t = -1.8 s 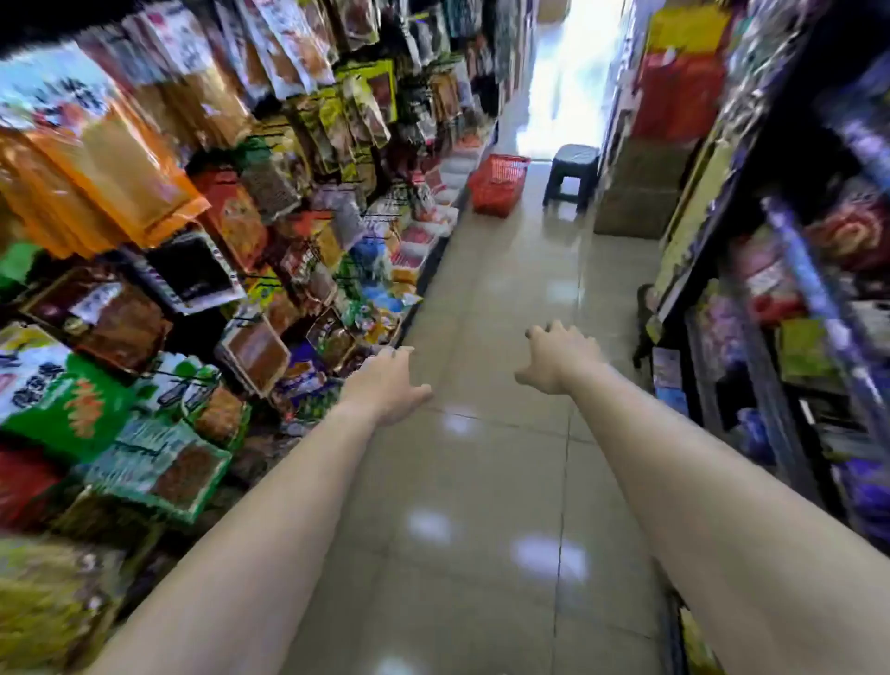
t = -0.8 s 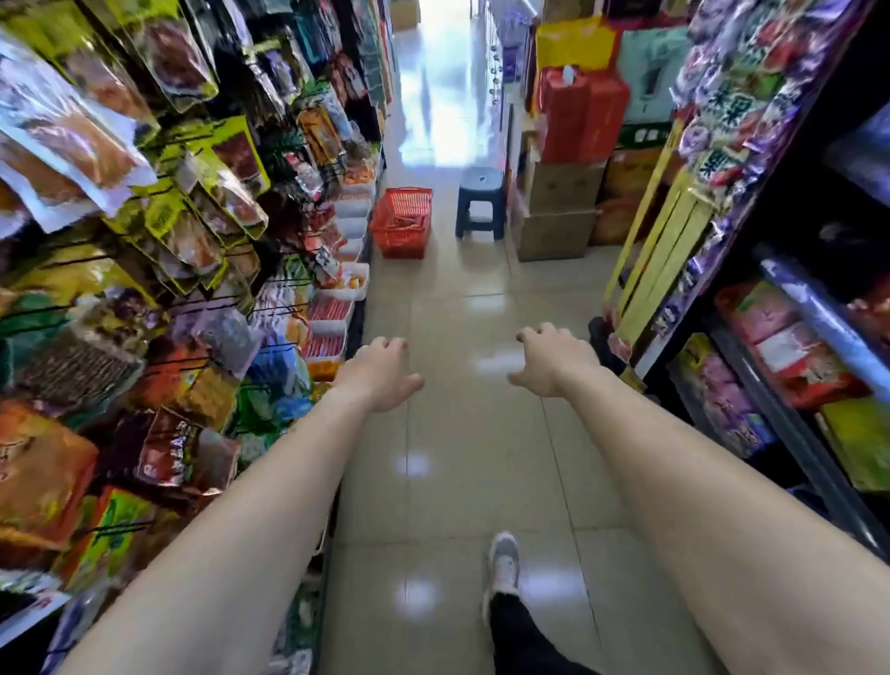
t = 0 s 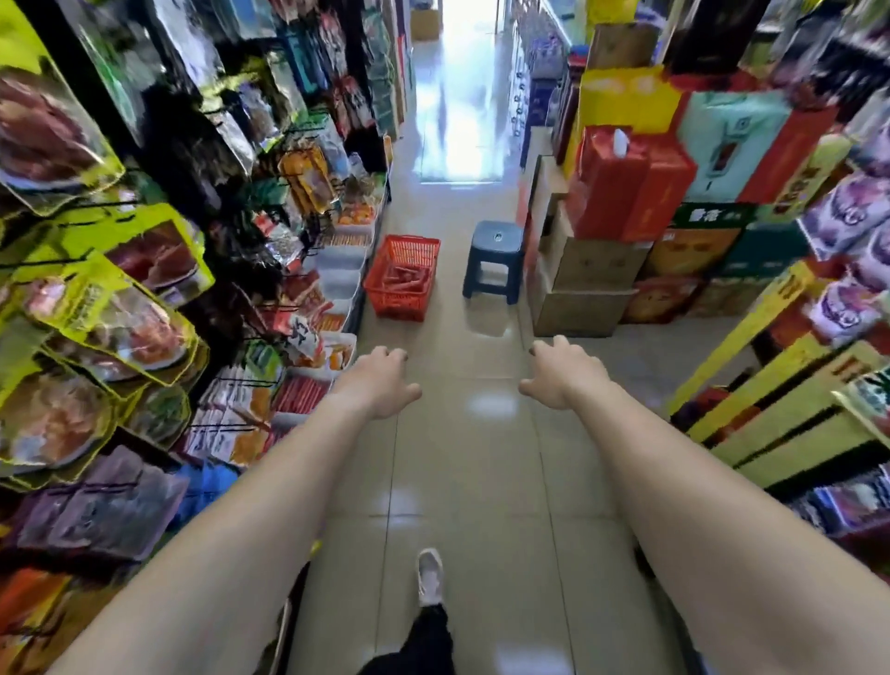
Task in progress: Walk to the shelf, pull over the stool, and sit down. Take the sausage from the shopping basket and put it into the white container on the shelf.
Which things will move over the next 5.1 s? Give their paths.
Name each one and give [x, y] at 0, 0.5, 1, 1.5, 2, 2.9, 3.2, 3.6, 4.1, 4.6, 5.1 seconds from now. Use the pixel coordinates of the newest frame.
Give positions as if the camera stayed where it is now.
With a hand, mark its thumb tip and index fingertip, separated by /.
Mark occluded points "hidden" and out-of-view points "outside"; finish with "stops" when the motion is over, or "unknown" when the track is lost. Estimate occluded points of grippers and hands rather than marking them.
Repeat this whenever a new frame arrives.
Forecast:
left hand: [417, 387]/[400, 359] [419, 235]/[409, 226] [460, 155]/[449, 156] [445, 122]/[438, 124] [418, 85]/[411, 86] [369, 89]/[363, 96] [363, 115]/[362, 117] [367, 146]/[360, 157] [389, 220]/[389, 228] [422, 246]/[419, 254] [412, 261]/[407, 273]
right hand: [520, 382]/[535, 352] [486, 229]/[500, 216] [520, 150]/[529, 148] [494, 120]/[500, 118] [454, 81]/[460, 81] [384, 81]/[379, 88] [371, 102]/[368, 110] [372, 123]/[370, 136] [391, 208]/[388, 213] [421, 237]/[419, 242] [411, 260]/[411, 263]

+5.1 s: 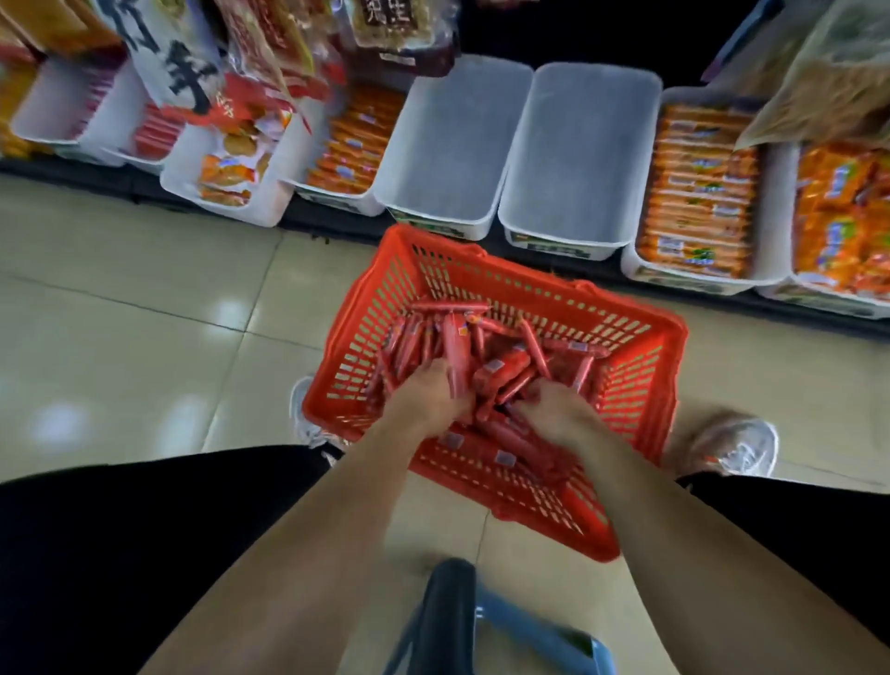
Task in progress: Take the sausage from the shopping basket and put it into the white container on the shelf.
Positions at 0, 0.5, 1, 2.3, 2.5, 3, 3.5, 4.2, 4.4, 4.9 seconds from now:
thick red sausage: [456, 352] [457, 355] [431, 333] [419, 168] stops
thick red sausage: [502, 370] [514, 357] [518, 349] [475, 175] stops
thick red sausage: [480, 450] [480, 450] [480, 450] [480, 450] [480, 450] [480, 450] [467, 445] [472, 437] [458, 420] [446, 316]
thick red sausage: [526, 445] [526, 445] [526, 445] [526, 445] [526, 445] [526, 445] [495, 427] [524, 403] [540, 380] [561, 305]
left hand: [481, 398]/[455, 377] [471, 364]/[450, 346] [437, 363]/[424, 348] [382, 210]/[377, 203] [400, 252]/[396, 242] [447, 388]/[428, 369] [463, 429]/[458, 408] [467, 443]/[456, 426] [453, 421]/[438, 408] [437, 334]/[422, 322]
right hand: [510, 398]/[523, 400] [487, 363]/[497, 384] [509, 377]/[521, 372] [459, 222]/[465, 199] [509, 267]/[519, 239] [512, 396]/[518, 389] [494, 451]/[507, 399] [518, 431]/[533, 399] [528, 411]/[548, 390] [557, 354]/[588, 310]

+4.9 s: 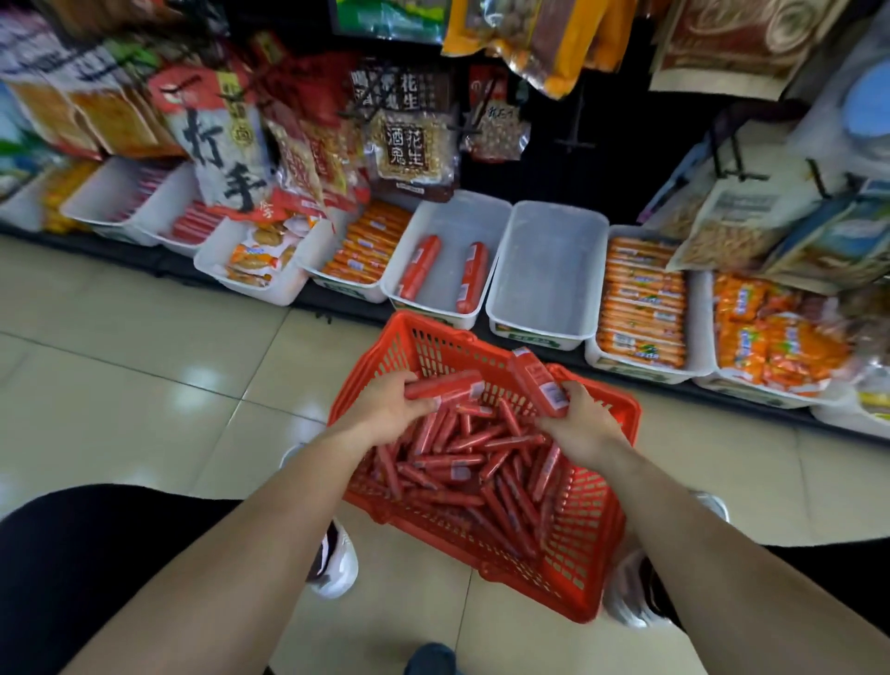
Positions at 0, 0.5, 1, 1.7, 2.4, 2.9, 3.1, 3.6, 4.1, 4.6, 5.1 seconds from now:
thick red sausage: [444, 387] [427, 251] [438, 275] stops
thick red sausage: [538, 383] [502, 316] [454, 272] stops
bunch of thin red sausages: hidden hidden hidden hidden hidden [468, 442] [466, 436] [464, 431] [458, 423] [458, 424] [475, 428]
left hand: [438, 400]/[425, 390] [421, 262]/[409, 258] [388, 305]/[385, 294] [423, 426]/[402, 400] [416, 426]/[411, 400] [419, 446]/[391, 409] [426, 446]/[380, 413] [419, 439]/[387, 415] [437, 426]/[423, 426] [431, 424]/[415, 411] [427, 421]/[409, 408]
right hand: [537, 421]/[561, 387] [490, 330]/[507, 307] [440, 297]/[454, 286] [498, 432]/[500, 411] [464, 447]/[486, 410] [474, 464]/[476, 450] [462, 448]/[492, 433] [450, 445]/[477, 416] [438, 426]/[477, 400] [432, 438]/[437, 423] [461, 447]/[465, 443]

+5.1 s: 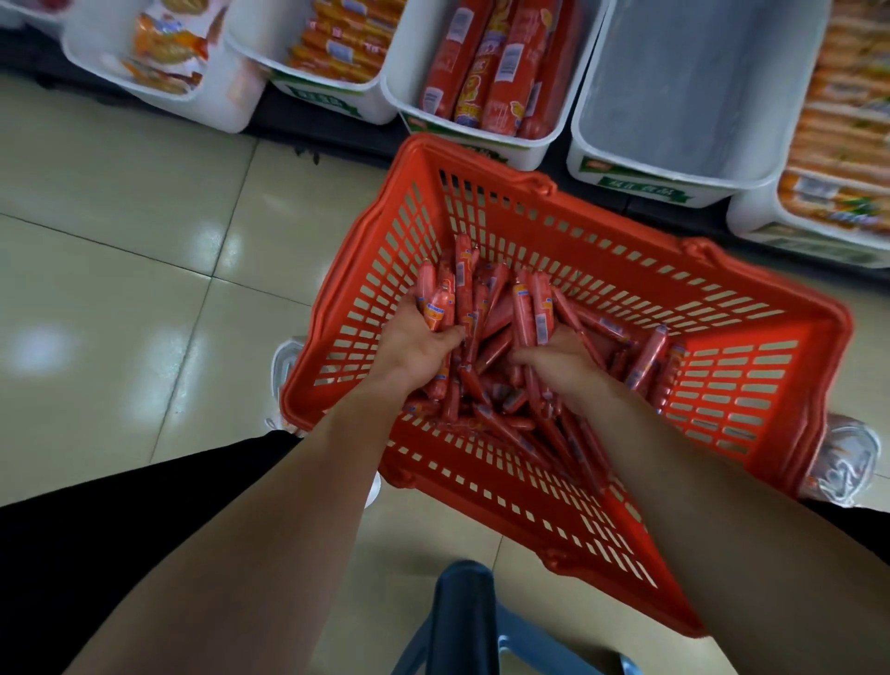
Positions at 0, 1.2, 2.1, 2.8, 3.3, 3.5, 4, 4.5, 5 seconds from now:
bunch of thin red sausages: [445, 313] [542, 67] [737, 85] [694, 121] [680, 124] [687, 115] [669, 103] stops
bunch of thin red sausages: [534, 334] [696, 48] [663, 152] stops
left hand: [464, 325]/[436, 302] [582, 71]/[559, 62] [708, 128]/[723, 101] [715, 125]/[705, 89] [701, 121]/[700, 85] [659, 150]/[691, 91] [676, 106]/[681, 81] [488, 369]/[459, 321] [492, 309]/[434, 290]
right hand: [512, 359]/[518, 352] [682, 102]/[691, 46] [805, 150]/[795, 138] [780, 146]/[786, 139] [775, 147]/[786, 139] [774, 146]/[787, 137] [791, 145]/[821, 130] [568, 389]/[576, 344] [516, 370]/[588, 344]

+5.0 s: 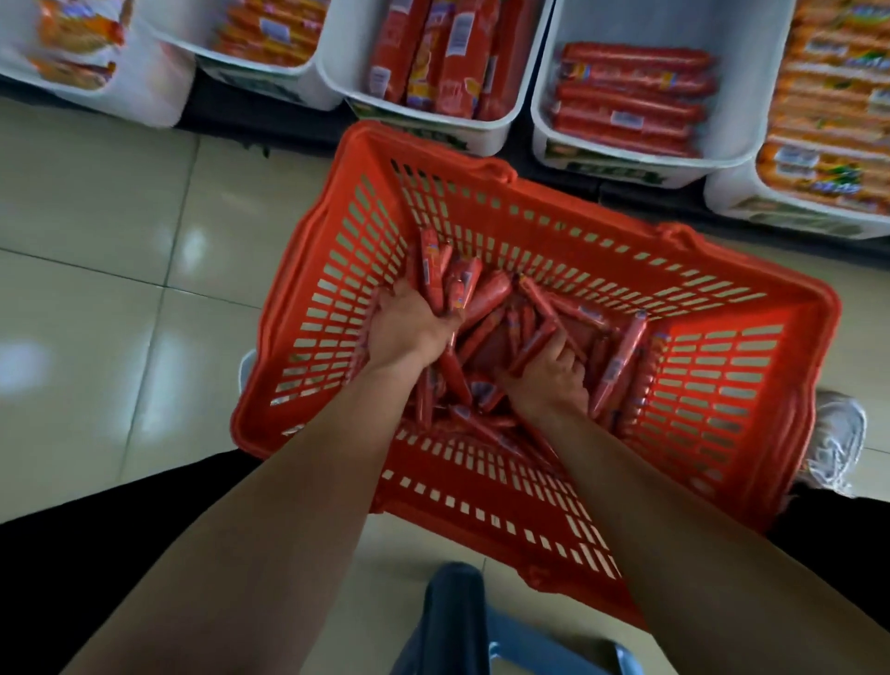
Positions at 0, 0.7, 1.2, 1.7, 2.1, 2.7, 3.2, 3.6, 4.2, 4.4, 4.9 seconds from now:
bunch of thin red sausages: [445, 299] [451, 329] [466, 311] [461, 315] [469, 316] [463, 330] [463, 340] [467, 359] [456, 290] [451, 202] outside
bunch of thin red sausages: hidden hidden hidden [532, 357] [532, 357] [519, 347] [524, 345] [543, 357] [604, 328] [699, 238] outside
left hand: [462, 306]/[402, 288] [460, 359]/[432, 342] [462, 348]/[444, 314] [464, 355]/[417, 336] [481, 333]/[415, 286] [489, 347]/[441, 305] [494, 356]/[465, 329] [495, 375]/[471, 337] [481, 354]/[465, 309] [473, 278]/[453, 226] [481, 13]/outside
right hand: [493, 367]/[568, 334] [521, 402]/[564, 363] [519, 415]/[558, 379] [536, 376]/[601, 344] [492, 398]/[564, 345] [478, 373]/[543, 329] [487, 364]/[534, 338] [521, 365]/[539, 349] [576, 354]/[605, 329] [656, 261]/[692, 230] [661, 12]/outside

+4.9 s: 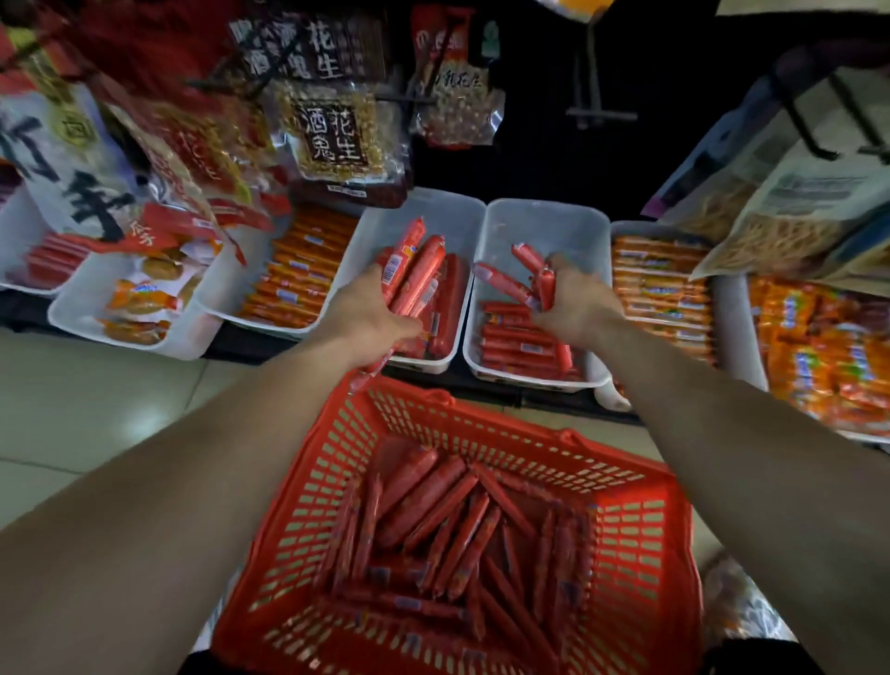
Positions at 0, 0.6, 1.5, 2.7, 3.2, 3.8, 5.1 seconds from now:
bunch of thin red sausages: [409, 283] [428, 278] [526, 285] [520, 325] stops
bunch of thin red sausages: [535, 292] [504, 338] [547, 345] stops
bunch of thin red sausages: [459, 543] [459, 543] [459, 543] [459, 543] [459, 543] [465, 522] [417, 513]
left hand: [422, 322]/[403, 285] [450, 306]/[429, 271] [521, 325]/[522, 285] [435, 535]/[429, 504] [465, 577]/[430, 533] [491, 557]/[448, 513] [424, 551]/[393, 514]
right hand: [530, 307]/[543, 276] [512, 349]/[503, 320] [625, 329]/[616, 323] [543, 547]/[536, 531] [526, 573]/[586, 545] [538, 553]/[583, 542] [472, 601]/[521, 551]

